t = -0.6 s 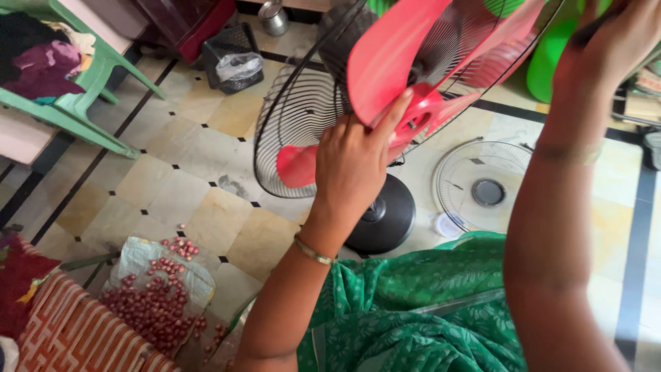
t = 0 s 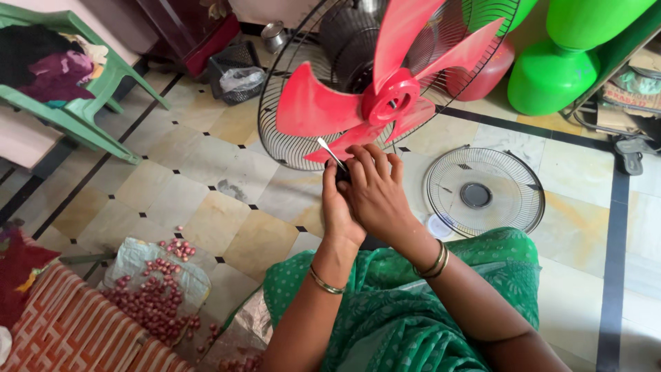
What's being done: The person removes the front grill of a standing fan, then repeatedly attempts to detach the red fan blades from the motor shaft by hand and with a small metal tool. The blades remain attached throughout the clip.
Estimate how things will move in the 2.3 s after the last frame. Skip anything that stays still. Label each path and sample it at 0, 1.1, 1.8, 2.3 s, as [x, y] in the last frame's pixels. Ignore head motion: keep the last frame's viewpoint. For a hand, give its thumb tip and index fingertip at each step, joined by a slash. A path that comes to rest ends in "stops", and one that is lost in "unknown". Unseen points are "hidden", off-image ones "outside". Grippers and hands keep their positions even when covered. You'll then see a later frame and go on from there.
red fan blades: [393, 99] [374, 106] [389, 92] [387, 96]
small metal tool with black handle: [336, 160] hidden outside outside
right hand: [342, 183]/[350, 158] [352, 128]/[396, 85] [379, 129]/[402, 101] [366, 124]/[407, 79]

